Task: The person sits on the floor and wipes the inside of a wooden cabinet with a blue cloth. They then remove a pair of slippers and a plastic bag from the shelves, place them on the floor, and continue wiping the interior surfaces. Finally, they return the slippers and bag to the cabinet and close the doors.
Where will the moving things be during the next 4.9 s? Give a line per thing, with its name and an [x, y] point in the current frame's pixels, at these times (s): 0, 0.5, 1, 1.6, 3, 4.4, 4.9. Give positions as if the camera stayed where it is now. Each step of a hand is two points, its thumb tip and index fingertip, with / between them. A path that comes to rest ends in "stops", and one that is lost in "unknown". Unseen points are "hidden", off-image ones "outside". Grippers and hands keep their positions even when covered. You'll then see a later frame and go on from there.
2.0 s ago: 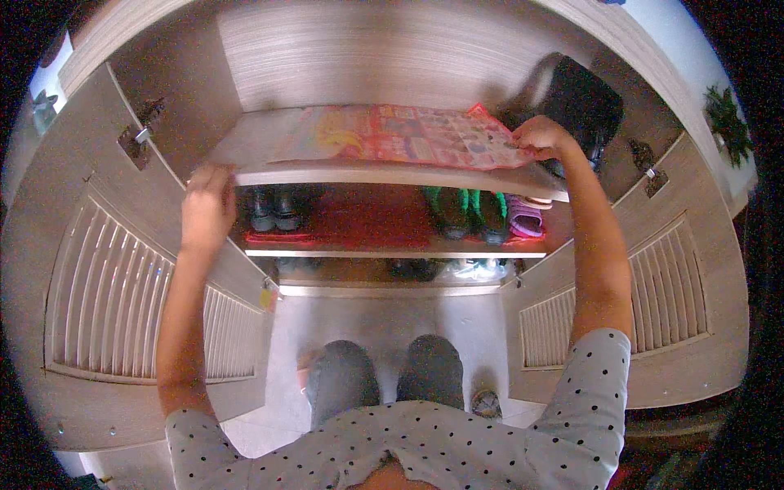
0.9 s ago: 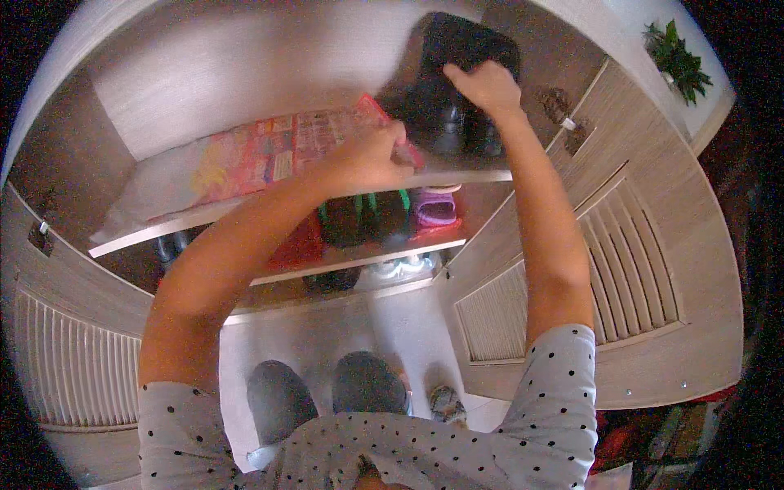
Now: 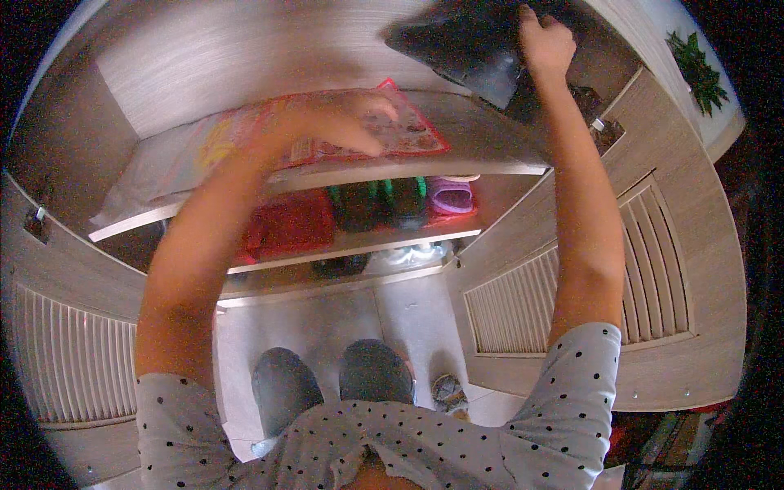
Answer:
colorful printed paper sheet: [321, 130] [322, 129] [348, 118] [389, 123] [384, 130] stops
pair of black boots: [484, 55] [479, 53] [478, 52] [479, 58] [476, 70] [484, 68] [484, 68]
left hand: [372, 160]/[392, 120] [335, 168]/[367, 134] [415, 147]/[436, 142] [468, 165]/[493, 156] [463, 112]/[421, 77] [159, 200]/[146, 176] [274, 408]/[265, 382]
right hand: [527, 8]/[540, 21] [528, 6]/[541, 19] [526, 4]/[539, 19] [528, 3]/[541, 15] [505, 55]/[512, 52] [470, 228]/[463, 216] [353, 396]/[351, 387]

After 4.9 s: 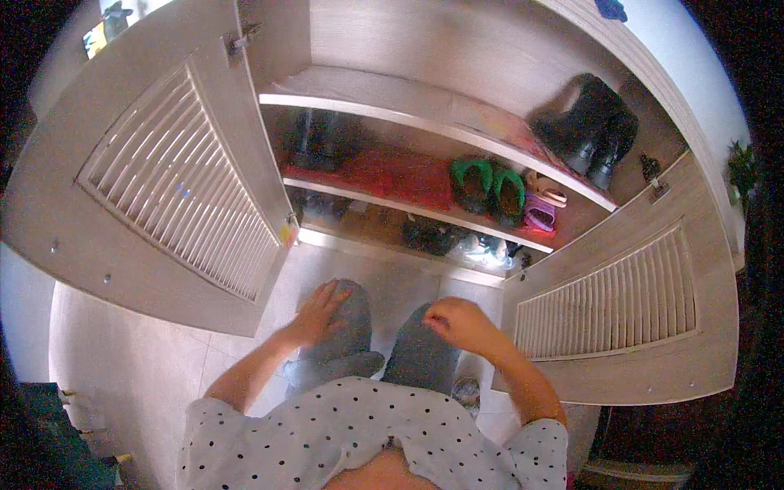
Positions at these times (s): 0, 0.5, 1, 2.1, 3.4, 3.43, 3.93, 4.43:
blue-gray cloth pad: [333, 366] [336, 388] [334, 420] [295, 351] [241, 386] [232, 384] [153, 308] [135, 276]
louvered wooden cabinet door: [172, 190] [172, 190] [172, 190] [172, 190] [172, 190] [172, 190] [172, 190] [193, 189]
gray patterned shoe with beige insole: [467, 393] [467, 393] [467, 393] [467, 393] [445, 457] [443, 460] [435, 473] [435, 473]
left hand: [339, 321]/[345, 293] [310, 402]/[313, 388] [303, 425]/[328, 411] [302, 328]/[320, 310] [272, 375]/[277, 364] [260, 372]/[264, 362] [130, 274]/[140, 269] [89, 235]/[103, 218]
right hand: [428, 323]/[429, 317] [356, 413]/[357, 400] [340, 431]/[342, 422] [482, 451]/[483, 447] [446, 448]/[464, 451] [446, 451]/[462, 454] [464, 439]/[461, 435] [456, 417]/[460, 411]

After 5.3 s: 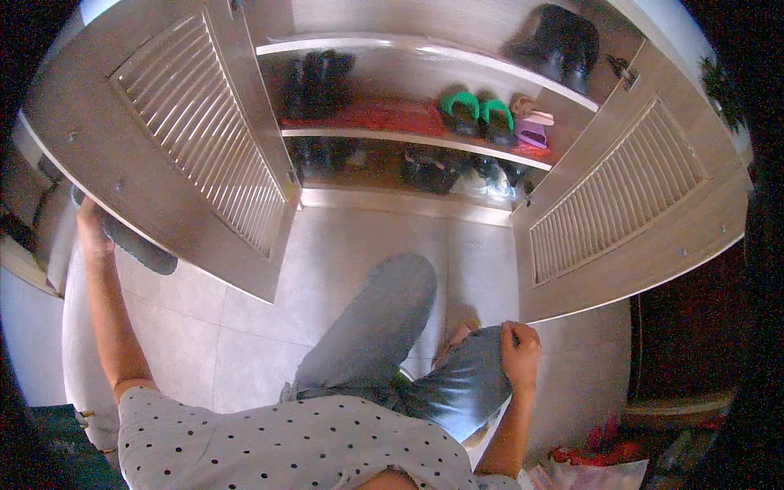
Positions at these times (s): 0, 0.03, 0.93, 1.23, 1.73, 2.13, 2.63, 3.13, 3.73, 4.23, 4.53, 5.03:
blue-gray cloth pad: [129, 239] [129, 238] [145, 221] [259, 141] [352, 72] [235, 148] [169, 200] [168, 202] [157, 201] [136, 211] [142, 210] [143, 213]
louvered wooden cabinet door: [196, 141] [196, 140] [204, 115] [274, 94] [304, 76] [255, 93] [233, 116] [231, 117] [222, 118] [201, 126] [211, 122] [218, 126]
left hand: [93, 186]/[108, 175] [94, 187]/[108, 174] [99, 157]/[125, 142] [260, 46]/[280, 50] outside/[372, 15] [196, 59]/[221, 49] [116, 110]/[136, 95] [109, 116]/[126, 97] [106, 120]/[125, 104] [92, 141]/[113, 124] stops
right hand: [509, 328]/[510, 325] [509, 328]/[510, 326] [496, 344]/[499, 342] [493, 362]/[496, 360] [506, 354]/[509, 351] [513, 355]/[513, 349] [512, 351]/[514, 348] [516, 349]/[516, 345] [523, 350]/[523, 346] stops

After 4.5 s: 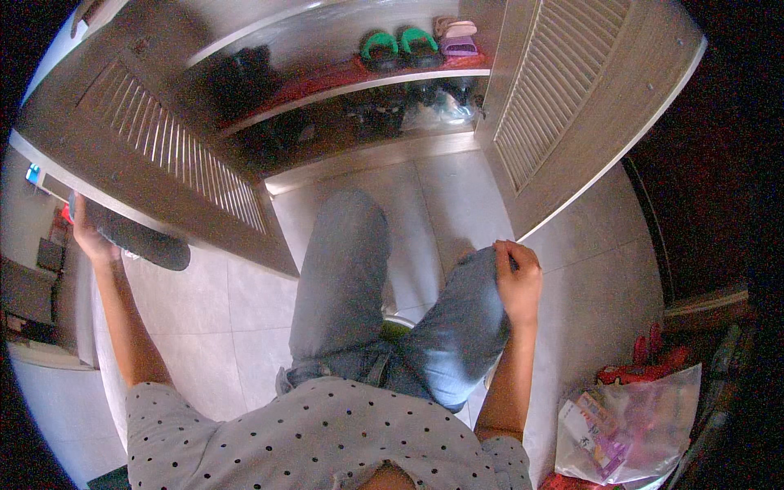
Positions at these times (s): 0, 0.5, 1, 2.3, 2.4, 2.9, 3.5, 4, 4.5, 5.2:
blue-gray cloth pad: [132, 235] [133, 235] [134, 234] [135, 235] [134, 236] [134, 235] [137, 233] [148, 217] [208, 134] [215, 121]
louvered wooden cabinet door: [165, 147] [172, 147] [169, 146] [177, 152] [178, 151] [180, 151] [186, 151] [186, 148] [231, 102] [244, 99]
left hand: [80, 196]/[91, 178] [79, 191]/[88, 177] [81, 195]/[87, 180] [79, 196]/[90, 179] [80, 195]/[90, 177] [79, 196]/[90, 178] [80, 193]/[91, 175] [92, 177]/[99, 160] [163, 76]/[181, 69] [176, 62]/[192, 52]
right hand: [503, 246]/[504, 247] [501, 246]/[503, 244] [500, 246]/[501, 243] [584, 346]/[567, 359] [579, 363]/[567, 374] [599, 387]/[586, 401] outside/[443, 471] outside/[505, 475] [591, 462]/[579, 446] [652, 391]/[612, 404]

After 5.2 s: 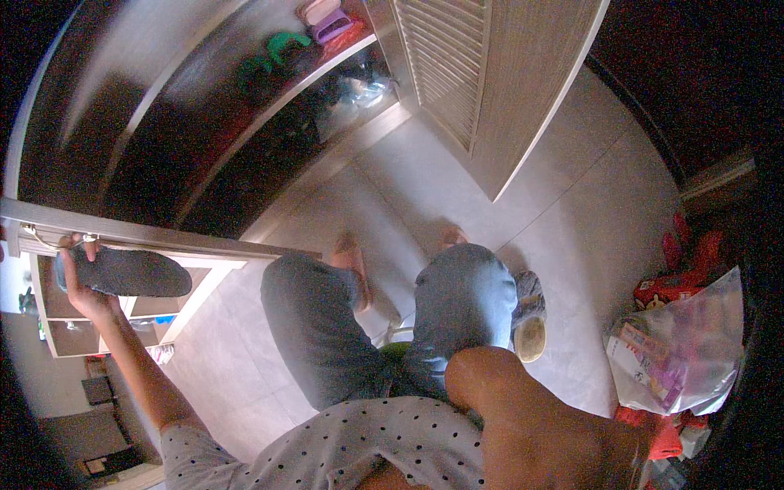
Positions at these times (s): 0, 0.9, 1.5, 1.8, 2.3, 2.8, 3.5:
blue-gray cloth pad: [125, 272] [131, 193] [132, 184] [118, 276] [128, 328] [126, 320] [142, 149]
louvered wooden cabinet door: [135, 235] [135, 203] [102, 204] [101, 241] [99, 263] [98, 255] [108, 188]
left hand: [65, 252]/[71, 232] [89, 154]/[100, 155] [96, 149]/[104, 150] [78, 252]/[79, 243] [78, 320]/[82, 311] [77, 315]/[79, 302] [123, 112]/[115, 112]

